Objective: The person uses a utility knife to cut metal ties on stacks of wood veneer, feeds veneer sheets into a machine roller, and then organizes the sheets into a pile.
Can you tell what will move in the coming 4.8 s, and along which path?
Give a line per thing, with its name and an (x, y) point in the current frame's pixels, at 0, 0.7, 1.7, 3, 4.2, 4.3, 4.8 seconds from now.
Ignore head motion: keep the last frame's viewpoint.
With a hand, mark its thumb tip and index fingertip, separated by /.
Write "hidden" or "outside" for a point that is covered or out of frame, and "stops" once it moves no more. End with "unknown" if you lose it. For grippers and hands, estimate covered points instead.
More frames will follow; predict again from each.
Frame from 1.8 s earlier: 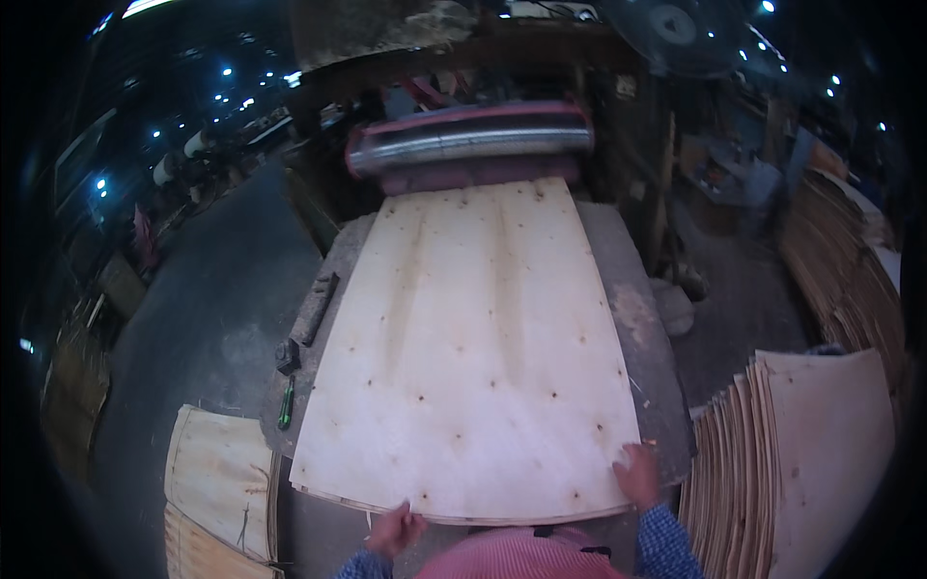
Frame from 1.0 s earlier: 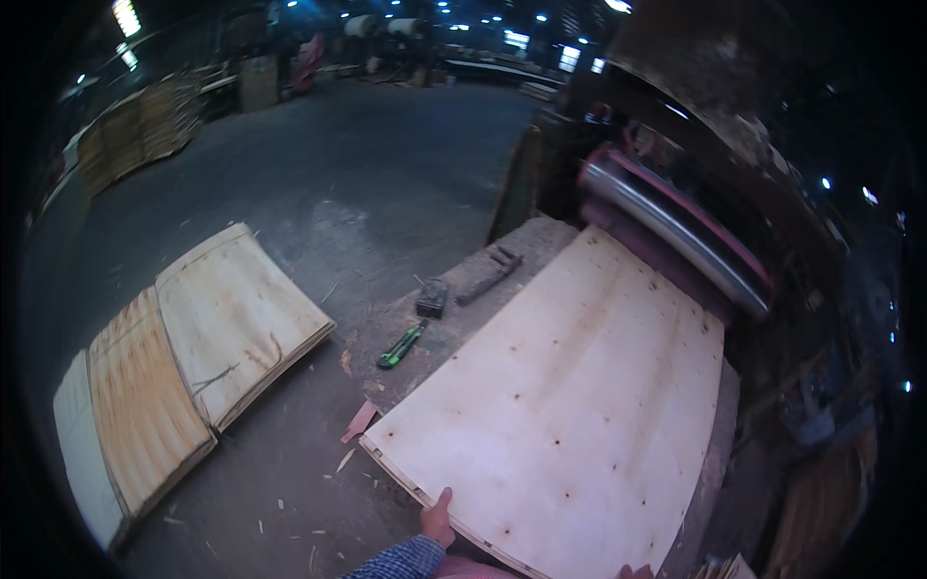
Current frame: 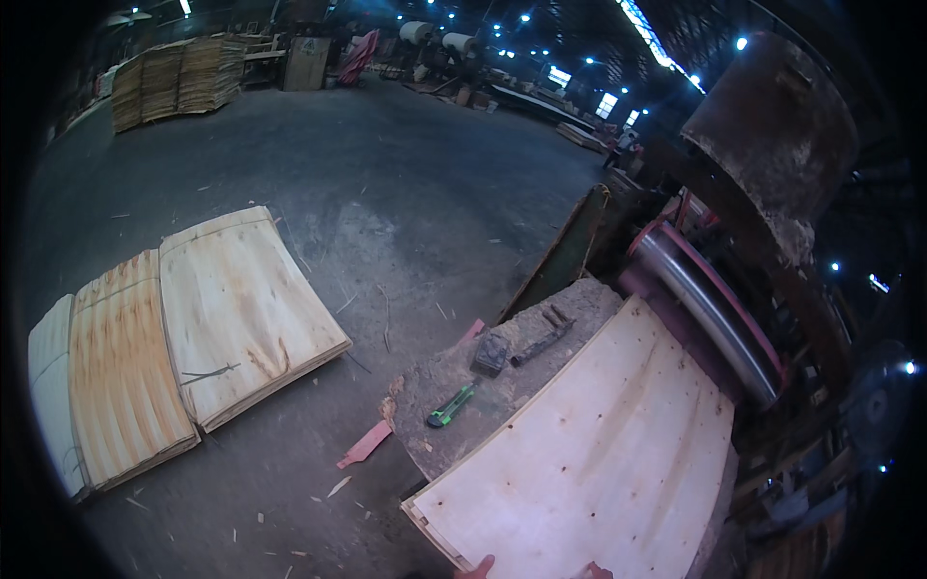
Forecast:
left hand: (492, 558)/(487, 556) (482, 556)/(477, 552) outside/(452, 571) outside unknown
right hand: outside/(591, 566) outside/(586, 570) outside (441, 417)/(459, 415) unknown

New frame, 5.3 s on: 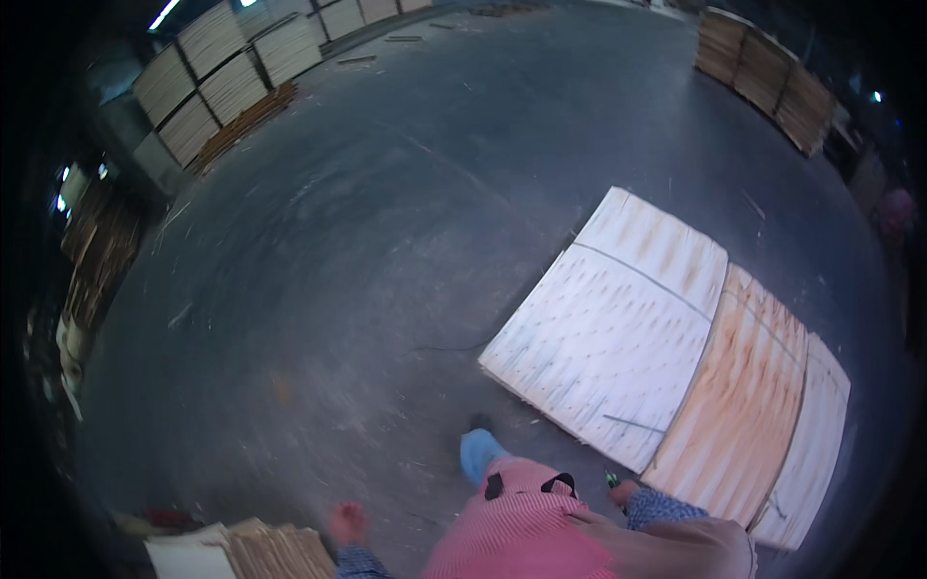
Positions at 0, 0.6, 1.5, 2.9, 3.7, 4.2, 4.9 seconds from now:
green and black utility knife: (614, 482) (479, 289) (488, 288) (618, 264) (552, 175) (611, 104) (657, 88)
gray binding strap: (646, 275) (646, 275) (646, 275) (636, 284) (600, 149) (561, 62) (638, 83)
left hand: (341, 505)/(349, 507) (325, 392)/(328, 396) (426, 247)/(423, 250) (594, 265)/(589, 263) (558, 77)/(549, 78) (535, 19)/(534, 20) (634, 73)/(635, 76)
right hand: (606, 492)/(614, 497) (479, 321)/(486, 327) (474, 300)/(478, 312) (606, 275)/(605, 282) (555, 179)/(550, 175) (607, 114)/(609, 118) (647, 89)/(648, 91)

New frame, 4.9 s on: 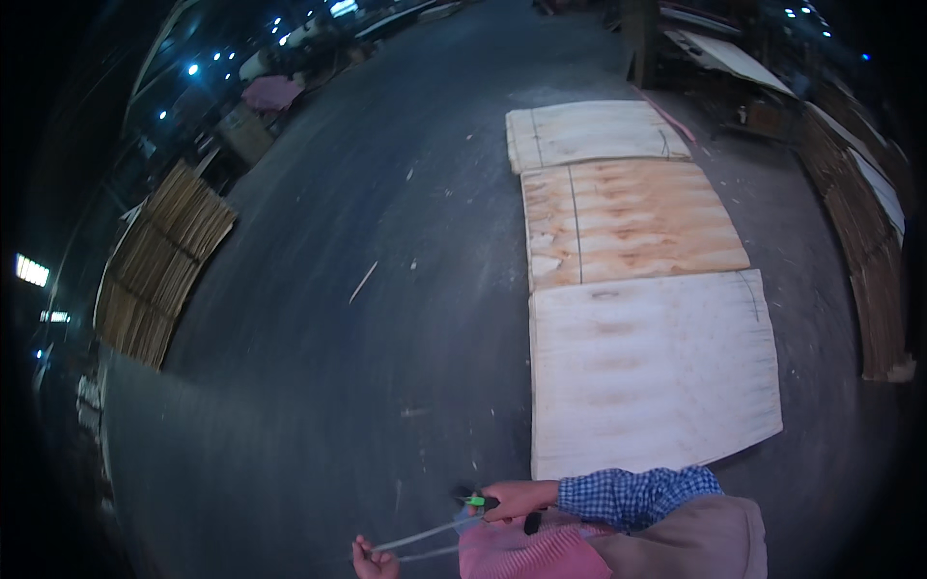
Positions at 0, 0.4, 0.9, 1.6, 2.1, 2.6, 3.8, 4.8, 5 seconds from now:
green and black utility knife: (485, 502) (453, 380) (492, 293) (540, 221) (556, 252) (561, 231) (549, 211) (497, 133) (489, 126)
gray binding strap: (420, 537) (356, 368) (421, 204) (534, 145) (529, 186) (523, 186) (558, 168) (511, 85) (493, 88)
gray binding strap: (577, 224) (577, 224) (577, 224) (577, 224) (577, 224) (577, 224) (559, 175) (538, 145) (532, 146)
left hand: (357, 542)/(365, 538) (310, 392)/(322, 387) (394, 219)/(406, 220) (520, 156)/(524, 164) (518, 177)/(520, 181) (513, 186)/(515, 191) (555, 176)/(554, 176) (511, 120)/(519, 124) (495, 128)/(499, 134)
right hand: (486, 521)/(473, 516) (446, 393)/(445, 390) (481, 293)/(484, 296) (531, 216)/(535, 222) (555, 246)/(552, 252) (559, 227)/(560, 235) (549, 206)/(546, 208) (489, 127)/(496, 136) (482, 121)/(488, 128)

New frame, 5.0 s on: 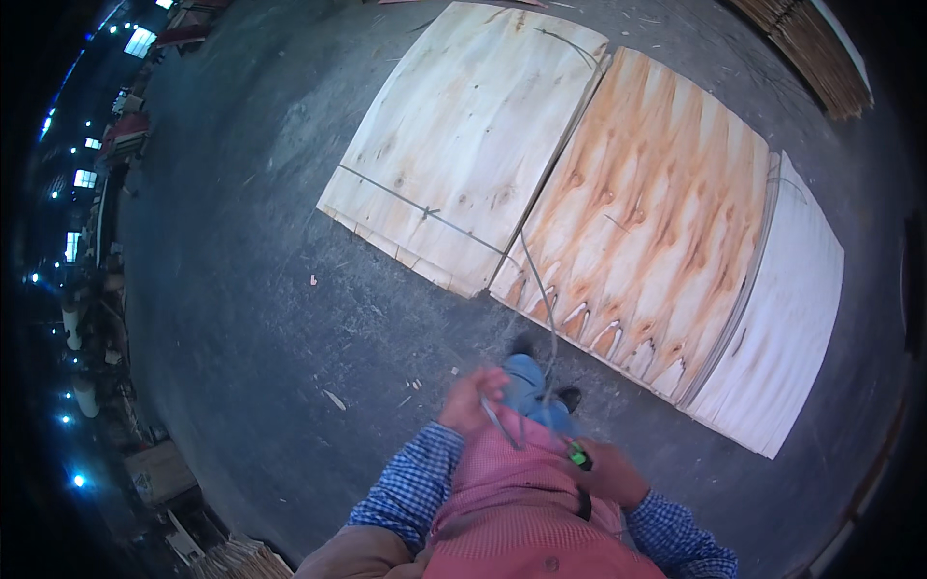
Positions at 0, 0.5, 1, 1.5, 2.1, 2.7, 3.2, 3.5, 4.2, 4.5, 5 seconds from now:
green and black utility knife: (579, 457) (446, 374) (463, 249) (431, 186) (404, 202) (443, 257) (369, 364) (421, 493) (577, 577) (655, 560) outside
gray binding strap: (495, 417) (363, 326) (368, 258) (422, 231) (422, 231) (392, 268) (245, 271) (307, 318) (640, 375) (703, 483) (734, 576)
gray binding strap: (426, 211) (426, 211) (426, 211) (426, 211) (390, 202) hidden hidden hidden hidden hidden hidden
left hand: (480, 368)/(502, 370) (346, 285)/(364, 284) (348, 241)/(348, 242) (433, 224)/(436, 226) (427, 225)/(437, 224) (382, 273)/(383, 279) (202, 203)/(202, 211) (254, 180)/(249, 195) (672, 343)/(665, 339) (693, 495)/(677, 495) (721, 578)/(715, 575)
right hand: (564, 470)/(570, 452) (428, 380)/(439, 361) (453, 252)/(467, 248) (436, 190)/(438, 182) (405, 203)/(408, 202) (431, 261)/(440, 258) (339, 372)/(354, 380) (401, 504)/(420, 492) (569, 575)/(571, 574) (654, 557)/(652, 554) outside

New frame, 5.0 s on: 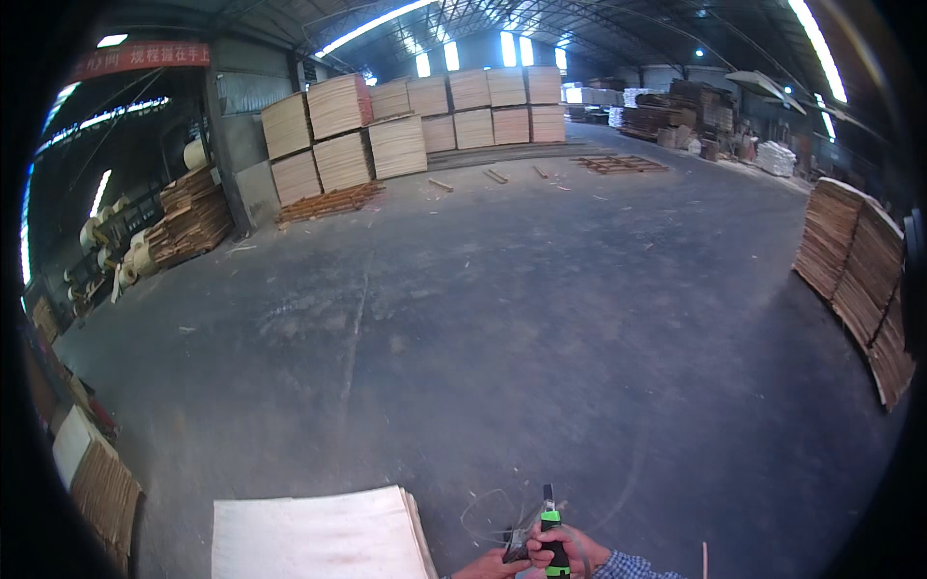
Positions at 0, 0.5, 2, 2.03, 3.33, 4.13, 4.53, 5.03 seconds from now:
green and black utility knife: (553, 536) (434, 356) (264, 346) (257, 349) (77, 467) (157, 471) (161, 468) (168, 454)
gray binding strap: (510, 536) (376, 471) (211, 461) (201, 456) (88, 477) hidden hidden hidden
gray binding strap: hidden hidden hidden hidden hidden (218, 487) (225, 477) (195, 472)
left hand: (532, 563)/(537, 552) (386, 475)/(392, 486) (214, 453)/(222, 453) (204, 447)/(212, 448) (196, 461)/(198, 462) (242, 493)/(244, 492) (258, 500)/(260, 499) (166, 431)/(172, 436)
right hand: (535, 536)/(534, 540) (432, 366)/(434, 364) (266, 351)/(268, 350) (259, 354)/(260, 354) unknown

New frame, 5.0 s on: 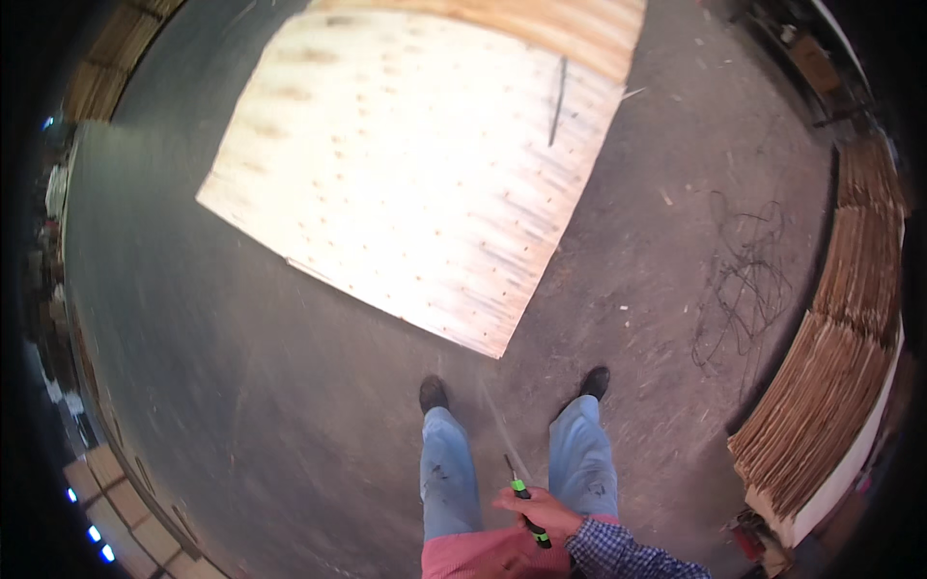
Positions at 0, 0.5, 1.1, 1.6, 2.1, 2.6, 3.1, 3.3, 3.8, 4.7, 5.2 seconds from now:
green and black utility knife: (526, 502) (740, 527) hidden (866, 338) (747, 179) (888, 214) hidden hidden (878, 377) (793, 5) outside
gray binding strap: (507, 441) (670, 541) (879, 365) (808, 301) hidden hidden hidden hidden hidden hidden hidden
gray binding strap: (559, 101) (559, 101) (559, 101) (559, 101) (667, 101) (834, 124) hidden hidden hidden hidden hidden
left hand: (514, 551)/(506, 536) (662, 518)/(662, 501) (535, 282)/(534, 287) (558, 97)/(531, 101) (662, 113)/(660, 118) (813, 119)/(800, 131) (694, 67)/(692, 80) (679, 45)/(678, 57) outside/(715, 2) outside outside
right hand: (514, 502)/(509, 500) (732, 543)/(728, 530) unknown

